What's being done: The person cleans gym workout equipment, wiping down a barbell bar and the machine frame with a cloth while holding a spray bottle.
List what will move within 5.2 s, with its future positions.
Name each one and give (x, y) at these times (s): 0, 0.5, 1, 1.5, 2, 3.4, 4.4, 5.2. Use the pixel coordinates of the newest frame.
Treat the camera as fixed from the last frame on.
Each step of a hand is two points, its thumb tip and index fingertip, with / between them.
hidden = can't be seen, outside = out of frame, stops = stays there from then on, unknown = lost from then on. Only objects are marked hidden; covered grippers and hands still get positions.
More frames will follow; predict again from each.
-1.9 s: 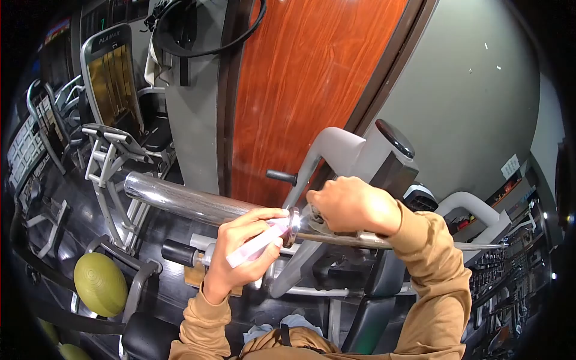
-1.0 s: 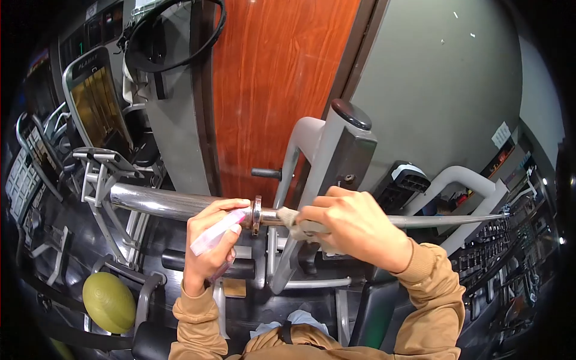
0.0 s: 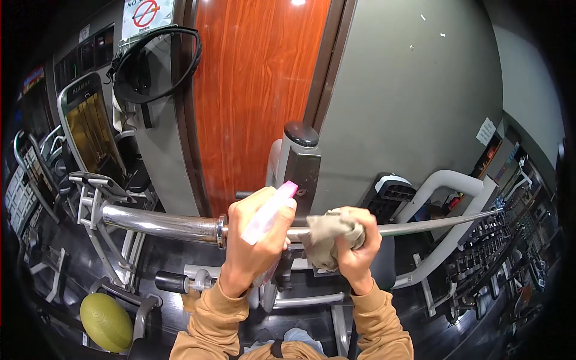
clear spray bottle with pink nozzle: (266, 223) (257, 247) (253, 244) (254, 242) (250, 248) (251, 250) (257, 282) (246, 287)
beige cleaning cloth: (331, 238) (298, 180) (298, 157) (295, 207) (297, 233) (330, 243) (291, 270) (293, 270)
left hand: (294, 209)/(294, 209) (271, 214)/(280, 214) (262, 217)/(275, 211) (274, 226)/(279, 215) (263, 227)/(274, 225) (269, 234)/(275, 236) (269, 278)/(268, 275) (257, 280)/(260, 275)
right hand: (334, 234)/(342, 217) (313, 186)/(304, 164) (316, 161)/(303, 139) (303, 211)/(292, 199) (300, 239)/(288, 227) (338, 246)/(334, 225) (293, 274)/(299, 265) (301, 268)/(308, 265)

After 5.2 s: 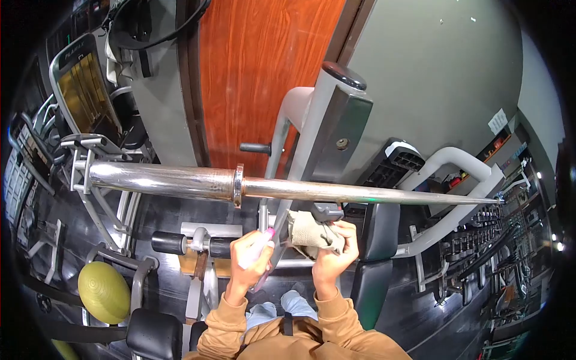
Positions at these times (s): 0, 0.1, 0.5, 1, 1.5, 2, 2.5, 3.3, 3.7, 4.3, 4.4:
clear spray bottle with pink nozzle: (257, 253) (255, 251) (267, 248) (261, 246) (246, 249) (245, 255) (238, 260) (244, 257) stops
beige cleaning cloth: (314, 234) (315, 237) (318, 237) (321, 236) (307, 233) (303, 230) (287, 230) (297, 240) (305, 248) (315, 257) (326, 263)
left hand: (270, 245)/(274, 239) (270, 243)/(272, 240) (284, 240)/(283, 244) (280, 238)/(280, 242) (264, 243)/(265, 247) (261, 247)/(261, 252) (249, 249)/(252, 254) (258, 247)/(259, 251) (264, 250)/(264, 254) (258, 247)/(259, 251) (255, 247)/(257, 252)
right hand: (323, 231)/(331, 229) (324, 232)/(332, 234) (316, 238)/(328, 241) (315, 239)/(327, 237) (322, 240)/(310, 226) (292, 226)/(299, 224) (301, 234)/(290, 226) (311, 244)/(299, 235) (321, 249)/(301, 242) (326, 253)/(311, 243) (339, 260)/(321, 249)

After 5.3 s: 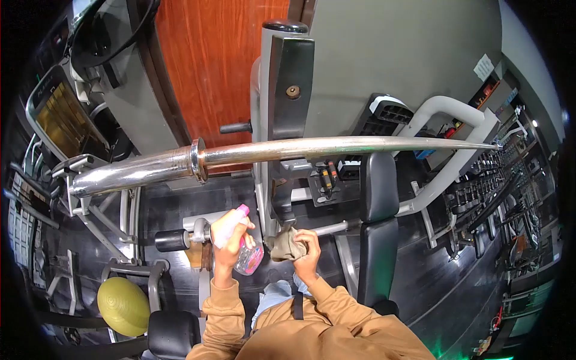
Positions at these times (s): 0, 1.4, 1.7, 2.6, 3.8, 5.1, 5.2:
clear spray bottle with pink nozzle: (241, 240) (262, 236) (270, 236) (309, 215) (272, 226) (270, 233) (272, 233)
beige cleaning cloth: (288, 245) (303, 218) (295, 220) (330, 210) (288, 195) (296, 206) (292, 211)
left hand: (243, 220)/(250, 219) (273, 221)/(274, 227) (281, 220)/(281, 229) (314, 202)/(312, 216) (280, 210)/(281, 214) (267, 219)/(272, 223) (266, 219)/(272, 224)
right hand: (286, 245)/(295, 238) (303, 220)/(309, 205) (297, 222)/(295, 205) (328, 208)/(319, 191) (294, 187)/(292, 176) (297, 209)/(291, 189) (294, 213)/(291, 194)

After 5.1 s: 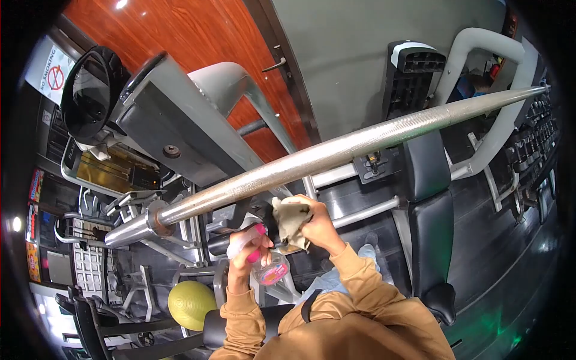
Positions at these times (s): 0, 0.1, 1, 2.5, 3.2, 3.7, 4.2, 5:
clear spray bottle with pink nozzle: (261, 256) (263, 256) (265, 257) (226, 268) (166, 219) (170, 199) (149, 229) (140, 216)
beige cleaning cloth: (292, 220) (291, 224) (299, 223) (255, 240) (283, 145) (262, 113) (207, 150) (187, 120)
left hand: (253, 244)/(265, 243) (253, 244)/(266, 244) (250, 239)/(267, 242) (213, 262)/(230, 252) (184, 192)/(180, 214) (187, 170)/(175, 190) (159, 191)/(162, 214) (130, 164)/(150, 173)
right hand: (297, 222)/(282, 203) (295, 226)/(286, 207) (299, 227)/(297, 208) (256, 245)/(248, 216) (282, 152)/(263, 107) (267, 120)/(245, 77) (219, 140)/(213, 111) (204, 113)/(185, 81)

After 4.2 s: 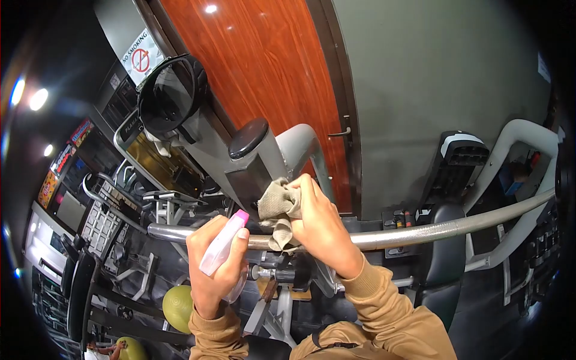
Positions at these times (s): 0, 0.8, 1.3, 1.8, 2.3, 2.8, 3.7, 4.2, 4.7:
clear spray bottle with pink nozzle: (225, 252) (226, 243) (226, 241) (226, 229) (240, 213) (238, 214) (239, 218) (241, 252) (250, 250)
beige cleaning cloth: (281, 211) (274, 187) (288, 204) (291, 196) (290, 174) (293, 189) (294, 198) (319, 211) (330, 239)
left hand: (244, 231)/(237, 245) (234, 210)/(241, 217) (225, 208)/(246, 218) (220, 207)/(243, 213) (239, 197)/(251, 219) (237, 197)/(246, 218) (244, 203)/(255, 220) (271, 240)/(263, 252) (280, 250)/(272, 256)
right hand: (291, 207)/(293, 186) (287, 186)/(281, 158) (291, 203)/(287, 182) (290, 198)/(284, 186) (289, 180)/(288, 156) (289, 199)/(284, 176) (296, 202)/(290, 195) (334, 206)/(310, 205) (343, 230)/(316, 219)

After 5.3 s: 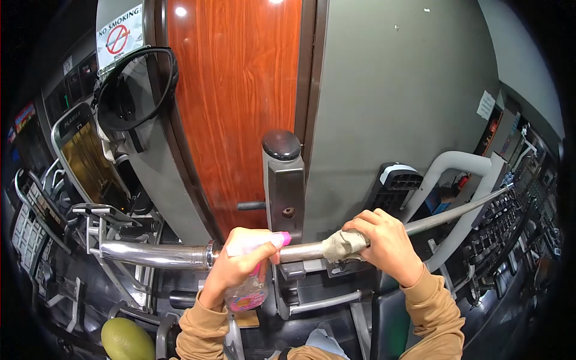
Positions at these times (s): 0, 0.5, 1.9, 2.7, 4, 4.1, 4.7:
clear spray bottle with pink nozzle: (251, 271) (250, 268) (259, 269) (297, 278) (336, 271) (336, 271) (345, 265)
beige cleaning cloth: (344, 245) (346, 254) (384, 255) (344, 258) (415, 228) (405, 231) (423, 225)
left hand: (277, 244)/(288, 244) (276, 248)/(276, 263) (281, 254)/(288, 256) (329, 272)/(317, 273) (359, 248)/(354, 258) (361, 246)/(355, 255) (349, 243)/(351, 240)
right hand: (359, 247)/(350, 229) (352, 260)/(353, 243) (376, 256)/(379, 250) (342, 264)/(340, 249) (417, 228)/(413, 221) (408, 231)/(405, 223) (424, 227)/(422, 218)

